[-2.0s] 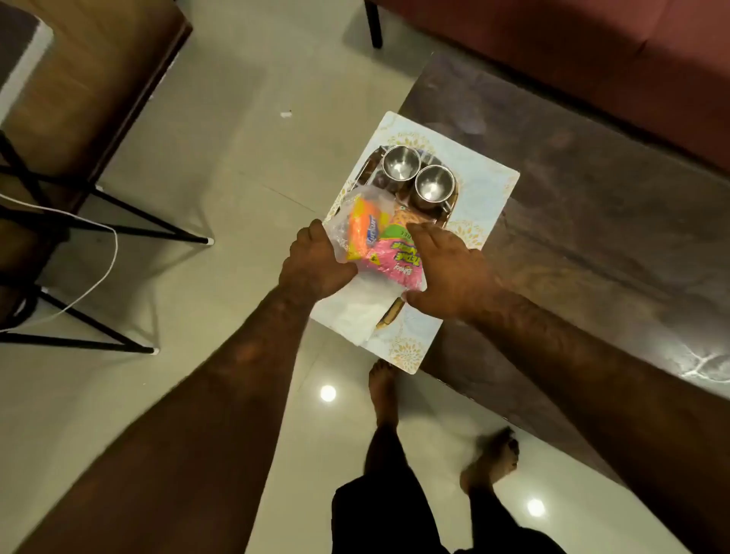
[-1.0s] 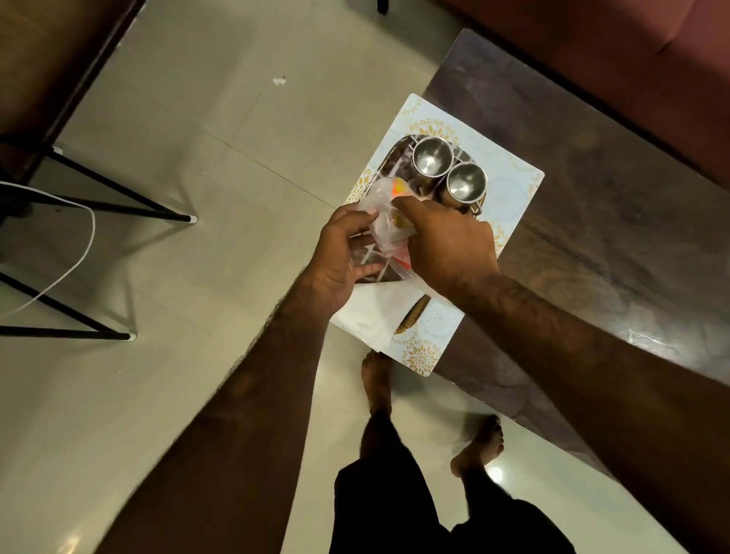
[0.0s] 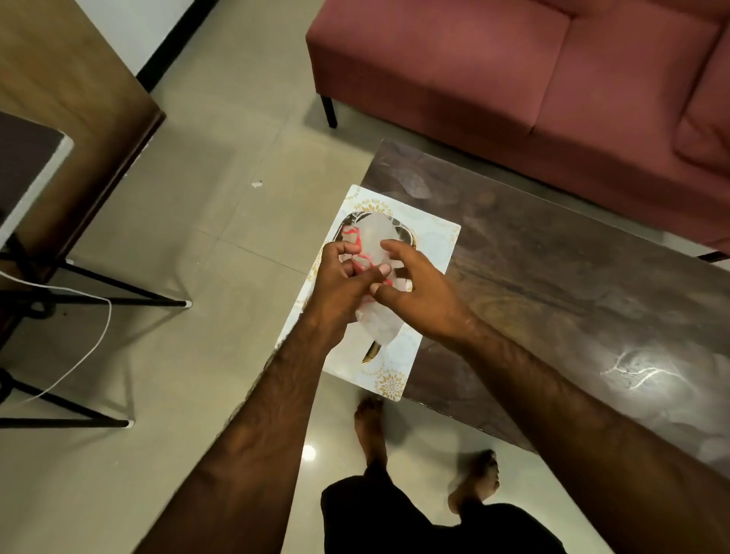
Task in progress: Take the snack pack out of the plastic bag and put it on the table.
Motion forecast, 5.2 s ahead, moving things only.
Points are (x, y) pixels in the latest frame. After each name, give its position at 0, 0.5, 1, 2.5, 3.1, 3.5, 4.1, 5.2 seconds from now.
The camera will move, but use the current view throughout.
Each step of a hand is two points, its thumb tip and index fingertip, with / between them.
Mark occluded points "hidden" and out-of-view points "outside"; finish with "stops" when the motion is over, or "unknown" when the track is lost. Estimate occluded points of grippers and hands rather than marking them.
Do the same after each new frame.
clear plastic bag with red rim: (376, 274) (380, 300) (390, 299) (431, 303) (370, 305) (410, 306) (406, 347) (382, 301)
orange Kurkure snack pack: (372, 269) (395, 278) (395, 292) hidden (368, 300) (374, 297) (401, 287) (469, 293)
left hand: (385, 266)/(364, 252) (386, 274)/(375, 244) (371, 279)/(369, 245) (389, 318)/(388, 234) (355, 309)/(333, 241) (368, 301)/(369, 261) (378, 275)/(377, 259) (350, 312)/(343, 249)
right hand: (372, 282)/(384, 241) (427, 277)/(425, 260) (444, 283)/(424, 277) (400, 306)/(394, 296) (376, 298)/(372, 286) (382, 277)/(375, 254) (402, 280)/(402, 261) (470, 301)/(469, 291)

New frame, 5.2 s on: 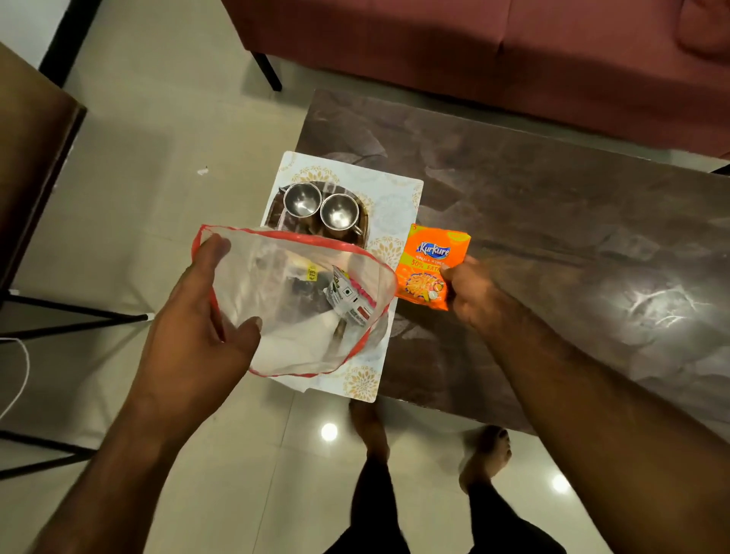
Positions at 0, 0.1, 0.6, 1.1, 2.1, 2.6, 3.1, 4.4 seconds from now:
clear plastic bag with red rim: (299, 303) (300, 305) (304, 304) (344, 293) (354, 352) (328, 370) (297, 343) (294, 339)
pink Tedhe Medhe snack pack: (348, 295) (351, 297) (349, 296) (337, 300) (307, 309) (293, 281) (483, 166) (397, 317)
left hand: (255, 325)/(225, 242) (259, 330)/(226, 245) (269, 337)/(231, 246) (293, 350)/(261, 242) (315, 371)/(305, 278) (289, 334)/(309, 294) (214, 344)/(230, 287) (229, 337)/(235, 292)
right hand: (439, 273)/(438, 260) (437, 273)/(435, 261) (472, 279)/(457, 245) (332, 326)/(333, 273) (318, 234)/(315, 247) (294, 316)/(298, 264) (482, 185)/(481, 176) (336, 383)/(366, 299)

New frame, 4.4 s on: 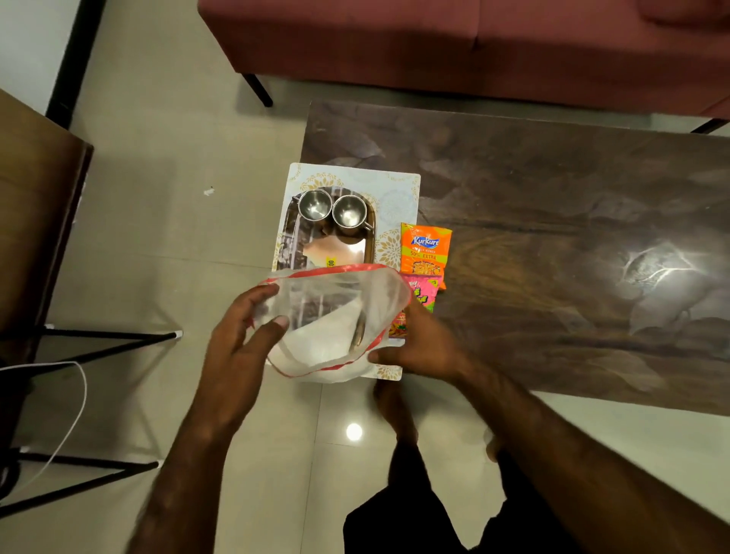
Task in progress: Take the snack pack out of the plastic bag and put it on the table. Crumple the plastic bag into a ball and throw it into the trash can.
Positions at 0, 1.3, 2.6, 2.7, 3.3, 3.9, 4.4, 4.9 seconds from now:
clear plastic bag with red rim: (333, 320) (421, 295) (631, 266) (655, 282) outside outside outside outside
left hand: (282, 323)/(279, 288) (421, 296)/(422, 267) outside outside outside outside outside outside
right hand: (370, 358)/(385, 284) (418, 350)/(427, 273) outside outside outside outside outside outside

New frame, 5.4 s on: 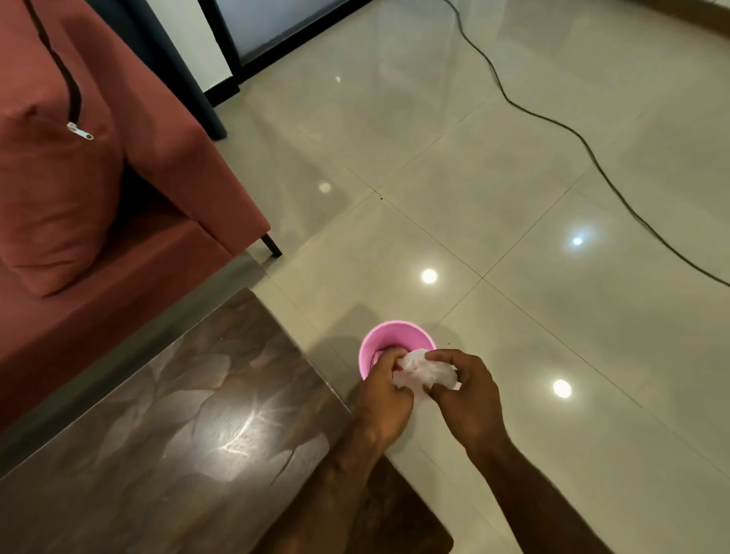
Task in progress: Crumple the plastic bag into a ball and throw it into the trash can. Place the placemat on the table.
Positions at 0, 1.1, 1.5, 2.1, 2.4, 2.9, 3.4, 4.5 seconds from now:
clear plastic bag with red rim: (424, 372) (392, 376) (392, 376) hidden hidden hidden hidden hidden
left hand: (409, 384)/(411, 355) (394, 428)/(392, 373) (300, 475)/(285, 396) outside outside outside outside outside
right hand: (425, 382)/(425, 358) (439, 438)/(429, 391) (340, 472)/(321, 420) outside outside outside outside outside

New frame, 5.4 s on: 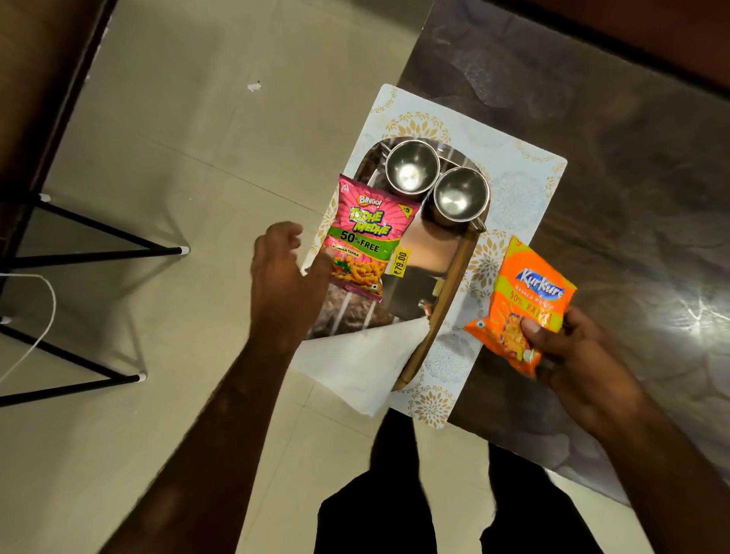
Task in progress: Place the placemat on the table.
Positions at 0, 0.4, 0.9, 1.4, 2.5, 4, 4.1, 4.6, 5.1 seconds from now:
orange Kurkure snack pack: (525, 306) (446, 287) (424, 277) stops
white placemat with gold floral pattern: (431, 254) (431, 254) (431, 254) (431, 254) (416, 252) outside outside (236, 269) (589, 250)
left hand: (328, 251)/(302, 230) (300, 294)/(288, 276) (302, 268)/(321, 253) (303, 281)/(326, 266) (300, 272)/(306, 256) outside outside unknown
right hand: (523, 324)/(526, 299) (448, 301)/(459, 280) (467, 294)/(467, 284) (449, 311)/(437, 292) (449, 307)/(440, 285) (534, 177)/(561, 103) (512, 107)/outside unknown

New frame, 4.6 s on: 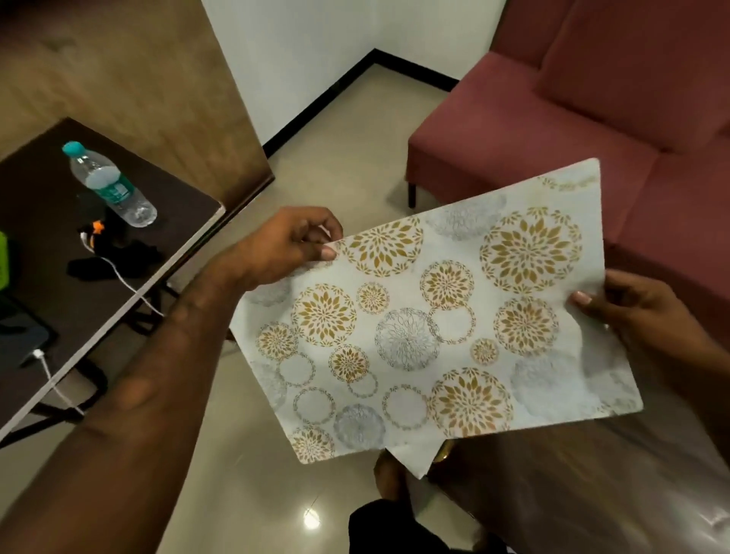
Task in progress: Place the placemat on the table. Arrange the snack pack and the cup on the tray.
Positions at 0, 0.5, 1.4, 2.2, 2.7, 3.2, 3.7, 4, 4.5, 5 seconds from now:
white placemat with gold floral pattern: (411, 337) (502, 351) (663, 422) (669, 469) (668, 463) (662, 460) (682, 458) stops
left hand: (334, 256)/(337, 249) (381, 272)/(366, 251) (622, 372)/(628, 352) (661, 422)/(652, 408) (666, 437)/(661, 397) (670, 467)/(672, 416) (649, 445)/(656, 441) (590, 419)/(599, 419) (376, 349)/(384, 347) (386, 369)/(393, 368)
right hand: (577, 298)/(565, 284) (718, 382)/(706, 364) outside outside outside outside outside (637, 493)/(632, 485) (493, 422)/(491, 413) (463, 404)/(460, 397)

